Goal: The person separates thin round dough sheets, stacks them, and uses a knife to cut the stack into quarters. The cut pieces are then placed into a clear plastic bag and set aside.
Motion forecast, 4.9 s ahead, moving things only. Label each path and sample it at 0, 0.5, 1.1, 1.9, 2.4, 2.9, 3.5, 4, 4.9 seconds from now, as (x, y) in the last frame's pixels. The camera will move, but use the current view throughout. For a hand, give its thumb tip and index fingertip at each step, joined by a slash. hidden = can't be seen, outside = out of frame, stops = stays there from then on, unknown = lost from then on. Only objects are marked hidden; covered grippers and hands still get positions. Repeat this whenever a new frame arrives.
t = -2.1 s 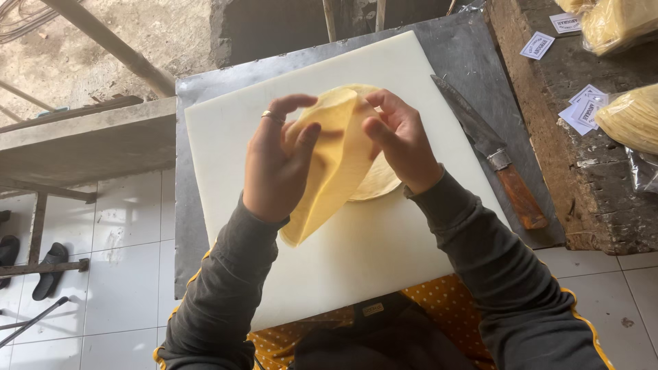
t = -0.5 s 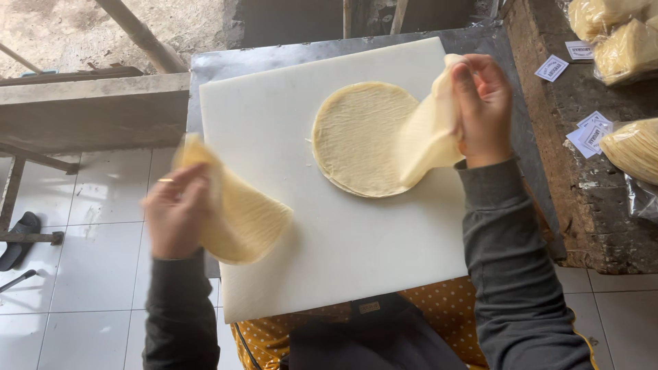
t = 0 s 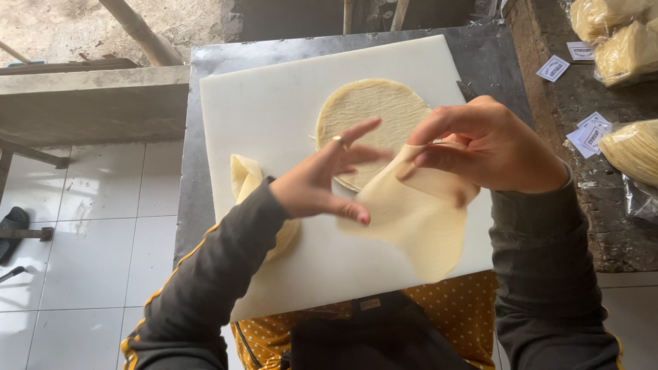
thin round dough sheet: (257, 200) (257, 200) (257, 200) (257, 200) (257, 200) (257, 200) (257, 200) (230, 194) (346, 203)
thin round dough sheet: (416, 211) (417, 145) (381, 145) (377, 131) (381, 132) (378, 127) stops
left hand: (361, 217)/(370, 120) (342, 156)/(333, 95) (342, 122)/(319, 94) (331, 119)/(338, 96) (335, 130)/(331, 98) (363, 206)/(380, 159) (293, 184)/(266, 166) (286, 232)/(274, 227) (294, 220)/(297, 208)
right hand: (426, 163)/(415, 153) (465, 129)/(457, 126) (412, 109)/(415, 97) (416, 105)/(416, 85) (424, 126)/(433, 97) (376, 144)/(373, 105) (388, 148)/(398, 96) (344, 166)/(340, 148) (349, 170)/(332, 162)

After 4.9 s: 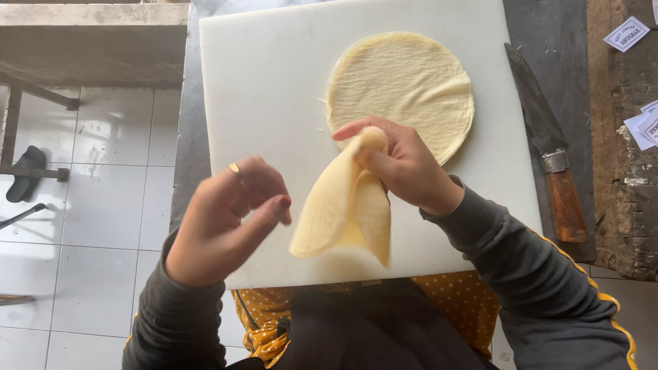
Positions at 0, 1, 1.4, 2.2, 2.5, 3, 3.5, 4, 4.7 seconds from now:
thin round dough sheet: (347, 200) (310, 181) (313, 193) (322, 180) (321, 171) (284, 181) (204, 148) (265, 169) (236, 168)
thin round dough sheet: hidden hidden hidden hidden hidden hidden (278, 210) (372, 284) (360, 221)
left hand: (288, 213)/(292, 197) (272, 173)/(277, 167) (291, 174)/(299, 170) (302, 157)/(309, 155) (312, 180)/(313, 172) (261, 132)/(259, 123) (153, 108)/(152, 98) (229, 146)/(225, 134) (394, 218)/(394, 179)
right hand: (357, 153)/(338, 142) (355, 155)/(346, 141) (353, 160)/(347, 150) (346, 188)/(342, 186) (342, 191)/(325, 183) (341, 219)/(318, 216) (360, 257)/(339, 248) (467, 339)/(459, 320) (428, 218)/(422, 188)

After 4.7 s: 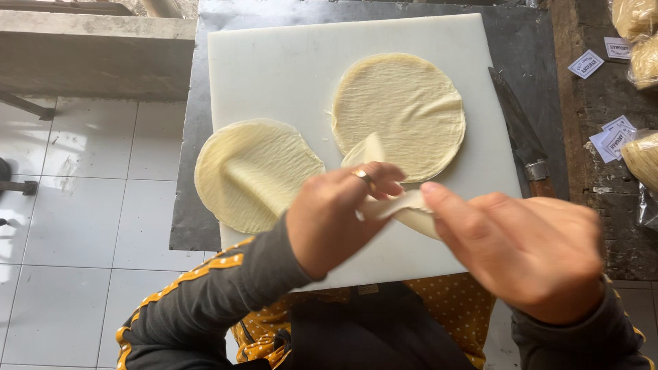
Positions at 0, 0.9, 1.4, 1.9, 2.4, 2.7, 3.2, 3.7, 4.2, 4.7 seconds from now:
thin round dough sheet: (257, 175) (257, 175) (257, 175) (257, 175) (248, 191) (253, 178) (263, 179) (264, 172) (260, 170) (257, 170)
thin round dough sheet: (396, 195) (402, 127) (401, 119) (388, 124) (390, 116) stops
left hand: (402, 211)/(403, 174) (348, 95)/(346, 64) (354, 99)/(356, 84) (375, 184)/(396, 138) (318, 249)/(308, 225) (310, 213)/(305, 213) (308, 201)/(318, 201) (316, 199)/(322, 203) (320, 201)/(323, 197) (320, 201)/(321, 196)
right hand: (435, 209)/(433, 179) (442, 88)/(443, 80) (442, 98)/(448, 86) (442, 135)/(444, 120) (370, 162)/(369, 118) (341, 200)/(342, 200) (329, 200)/(326, 191) (327, 206)/(328, 199) (327, 200)/(325, 192) (328, 196)/(328, 191)

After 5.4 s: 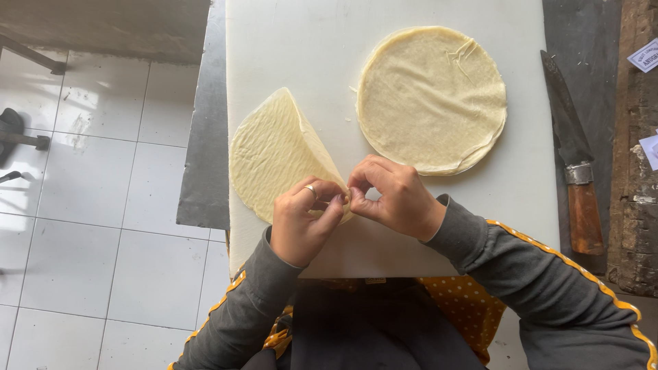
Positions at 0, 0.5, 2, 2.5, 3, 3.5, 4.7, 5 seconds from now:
thin round dough sheet: (283, 154) (283, 157) (299, 150) (300, 152) (296, 153) (295, 160) (325, 178) (324, 190)
left hand: (340, 198)/(341, 193) (341, 192)/(341, 189) (339, 199)/(334, 198) (319, 192)/(321, 192) (325, 192)/(334, 185) (306, 177)/(304, 168) (340, 191)/(335, 181) (305, 175)/(308, 179)
right hand: (351, 192)/(356, 186) (356, 189)/(355, 186) (351, 196)/(351, 150) (359, 197)/(340, 193) (344, 193)/(364, 194) (355, 181)/(349, 170) (346, 194)/(351, 186) (353, 184)/(359, 179)

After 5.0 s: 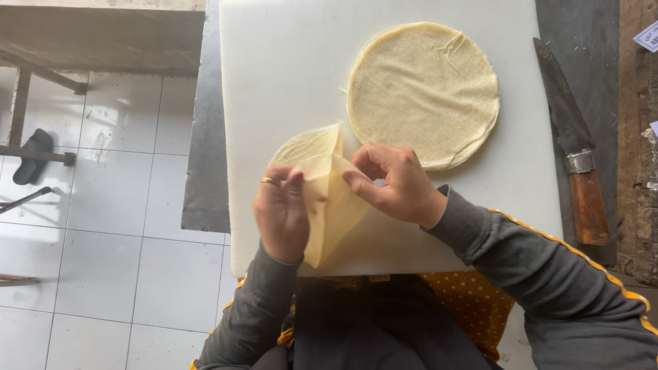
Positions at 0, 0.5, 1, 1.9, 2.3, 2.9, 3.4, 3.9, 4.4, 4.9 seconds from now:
thin round dough sheet: (317, 185) (336, 189) (334, 202) (344, 201) (297, 185) (252, 179) (276, 190) (265, 186) stops
thin round dough sheet: hidden hidden hidden hidden (366, 178) (372, 149) (496, 133) (449, 216) (446, 207) (425, 121)
left hand: (298, 172)/(302, 176) (316, 178)/(310, 174) (306, 183)/(310, 160) (340, 191)/(329, 169) (274, 165)/(271, 161) (185, 169)/(200, 168) (312, 174)/(293, 143) (425, 193)/(421, 151) (378, 166)/(376, 155) (366, 77)/(360, 49)
right hand: (346, 178)/(354, 173) (349, 182)/(349, 180) (344, 194)/(341, 170) (348, 181)/(349, 171) (368, 144)/(366, 142) (422, 102)/(415, 103) (514, 53)/(506, 87) (473, 171)/(469, 160) (528, 149)/(523, 142) (482, 86)/(490, 57)

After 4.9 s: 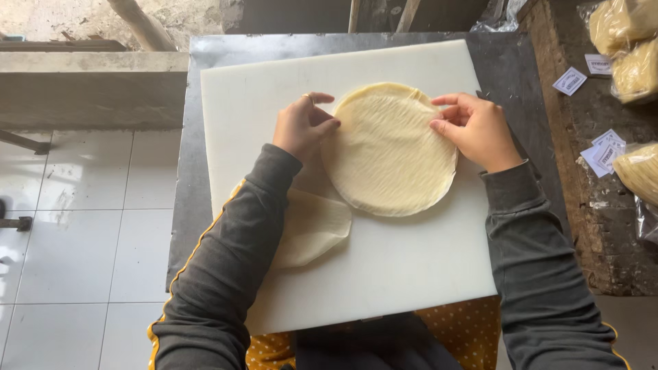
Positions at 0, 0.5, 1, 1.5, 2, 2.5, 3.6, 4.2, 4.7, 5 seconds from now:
thin round dough sheet: (306, 224) (306, 224) (298, 221) (299, 223) (297, 226) (316, 220) (390, 159) (392, 143) stops
thin round dough sheet: (391, 152) (388, 138) (388, 138) (388, 138) (388, 138) (388, 138) hidden hidden hidden hidden
left hand: (336, 118)/(329, 95) (337, 116)/(327, 95) (314, 207)/(317, 177) (332, 191)/(340, 172) (316, 211)/(315, 190) (310, 216)/(299, 185) (351, 110)/(341, 95) (341, 113)/(335, 86) (376, 148)/(366, 103) (380, 149)/(367, 99)
right hand: (433, 121)/(436, 98) (418, 114)/(430, 85) (360, 197)/(348, 147) (368, 199)/(374, 192) (359, 190)/(349, 152) (338, 212)/(335, 200) (421, 115)/(426, 93) (436, 118)/(438, 103) (394, 132)/(391, 116) (382, 142)/(388, 101)

